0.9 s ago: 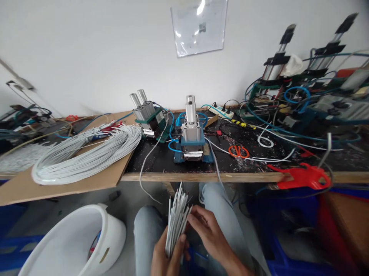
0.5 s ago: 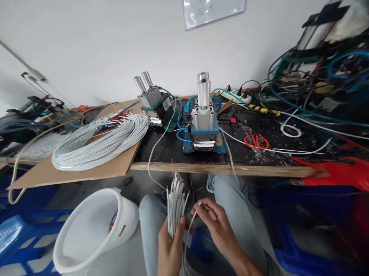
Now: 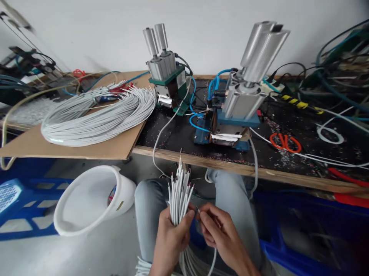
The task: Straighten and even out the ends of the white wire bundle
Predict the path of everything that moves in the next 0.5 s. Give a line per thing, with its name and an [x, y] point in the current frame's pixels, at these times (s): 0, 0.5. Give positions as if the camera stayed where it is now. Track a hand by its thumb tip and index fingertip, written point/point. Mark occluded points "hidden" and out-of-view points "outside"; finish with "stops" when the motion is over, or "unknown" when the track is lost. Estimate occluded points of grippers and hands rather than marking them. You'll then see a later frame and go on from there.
single white wire: [214, 251] [212, 262]
left hand: [192, 207]/[191, 211] [190, 216]/[188, 221]
right hand: [200, 211]/[199, 223] [193, 220]/[194, 233]

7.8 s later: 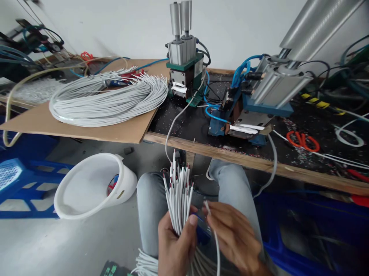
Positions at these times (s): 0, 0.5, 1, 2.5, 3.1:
single white wire: hidden [202, 246] [221, 250] [204, 254] [200, 251]
left hand: [199, 210]/[196, 212] [202, 207]/[198, 219] [203, 206]/[198, 214] [198, 204]/[196, 212] [197, 203]/[194, 211]

